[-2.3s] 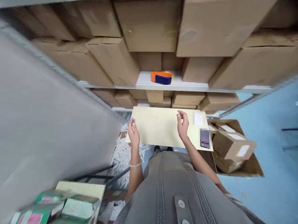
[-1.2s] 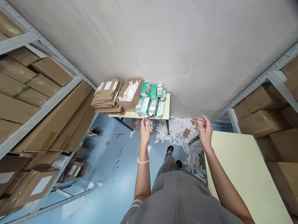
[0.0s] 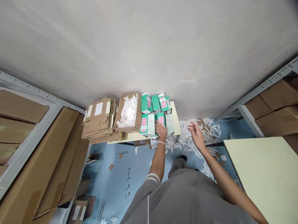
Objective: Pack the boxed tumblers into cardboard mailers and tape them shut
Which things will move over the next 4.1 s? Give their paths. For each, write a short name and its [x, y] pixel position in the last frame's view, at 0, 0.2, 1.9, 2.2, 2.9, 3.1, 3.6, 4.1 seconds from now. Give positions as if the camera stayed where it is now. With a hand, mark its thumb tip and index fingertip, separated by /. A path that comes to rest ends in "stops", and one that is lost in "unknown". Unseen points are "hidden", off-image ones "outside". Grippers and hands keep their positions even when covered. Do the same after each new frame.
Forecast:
green tumbler box: [161, 119] [160, 120] outside outside outside outside stops
left hand: [166, 127]/[156, 121] [166, 127]/[156, 121] outside outside unknown
right hand: [191, 128]/[190, 122] [187, 126]/[186, 121] outside outside outside outside outside outside

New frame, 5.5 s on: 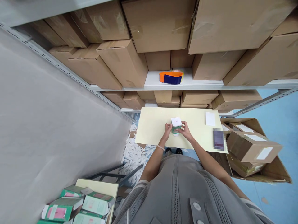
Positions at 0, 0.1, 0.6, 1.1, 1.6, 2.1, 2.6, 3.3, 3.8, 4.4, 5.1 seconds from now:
left hand: [171, 123]/[171, 126] [173, 125]/[171, 126] [175, 130]/[177, 123] [176, 130]/[177, 123] [173, 116]/[174, 118] [175, 123]/[176, 120] [174, 126]/[176, 120] [169, 127]/[174, 121] [170, 127]/[174, 121] [174, 130]/[174, 120] [175, 130]/[174, 119]
right hand: [176, 129]/[180, 122] [176, 131]/[180, 121] [174, 131]/[178, 122] [176, 131]/[178, 120] [179, 131]/[180, 122] [179, 129]/[178, 122] [177, 128]/[178, 121] [184, 128]/[181, 120] [178, 127]/[174, 124] [173, 129]/[174, 122] [180, 122]/[179, 112]

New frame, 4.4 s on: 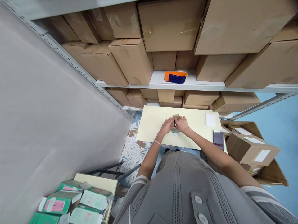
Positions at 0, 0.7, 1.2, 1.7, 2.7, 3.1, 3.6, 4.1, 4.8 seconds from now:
green tumbler box: [176, 126] [178, 128] [178, 126] [180, 123] [186, 111] stops
pink tumbler with steel lid: [176, 123] [181, 119] [187, 111] [189, 114] [185, 110] [186, 109] [199, 107] [194, 108] [189, 109]
right hand: [175, 127]/[176, 120] [183, 119]/[182, 110] [199, 102]/[199, 97] [204, 102]/[195, 99] [201, 112]/[191, 107] [185, 130]/[193, 113] [206, 122]/[195, 119] [201, 120]/[194, 122] [194, 124]/[194, 118]

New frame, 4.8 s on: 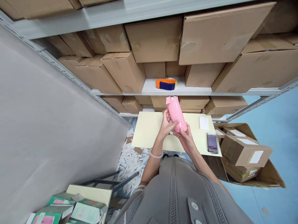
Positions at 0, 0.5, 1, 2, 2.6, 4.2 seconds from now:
pink tumbler with steel lid: [176, 114] [175, 115] [174, 116] [176, 117] [175, 117] [188, 128]
left hand: [181, 121]/[171, 108] [171, 117]/[172, 113] [174, 121]/[169, 113] [181, 124]/[171, 114] [179, 123]/[170, 114] [162, 135]/[162, 130]
right hand: [181, 129]/[182, 123] [186, 125]/[176, 126] [187, 125]/[173, 126] [173, 122]/[178, 111] [170, 124]/[176, 112] [184, 131]/[189, 127]

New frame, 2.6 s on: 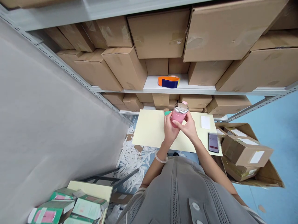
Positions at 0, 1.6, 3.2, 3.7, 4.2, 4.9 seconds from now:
green tumbler box: [167, 114] [167, 114] [166, 109] [166, 111] [168, 114] [170, 123]
pink tumbler with steel lid: [178, 116] [190, 128] stops
left hand: [182, 122]/[173, 113] [164, 134]/[164, 128] [171, 112]/[168, 114] [165, 111]/[168, 114] [168, 117]/[168, 121] [165, 124]/[167, 127]
right hand: [173, 123]/[179, 111] [185, 130]/[190, 127] [174, 116]/[174, 117] [176, 112]/[171, 116] [175, 121]/[175, 121] [180, 124]/[176, 123]

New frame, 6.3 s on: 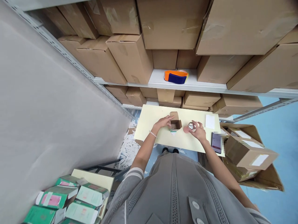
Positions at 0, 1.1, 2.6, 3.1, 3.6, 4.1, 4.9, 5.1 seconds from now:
pink tumbler with steel lid: [190, 127] [179, 120] [175, 125] stops
right hand: [190, 129]/[193, 122] [179, 123]/[180, 112] [175, 130]/[172, 122] [181, 120]/[180, 117] [178, 121]/[178, 117] [179, 118]/[180, 115] [180, 123]/[178, 119] [179, 123]/[177, 120]

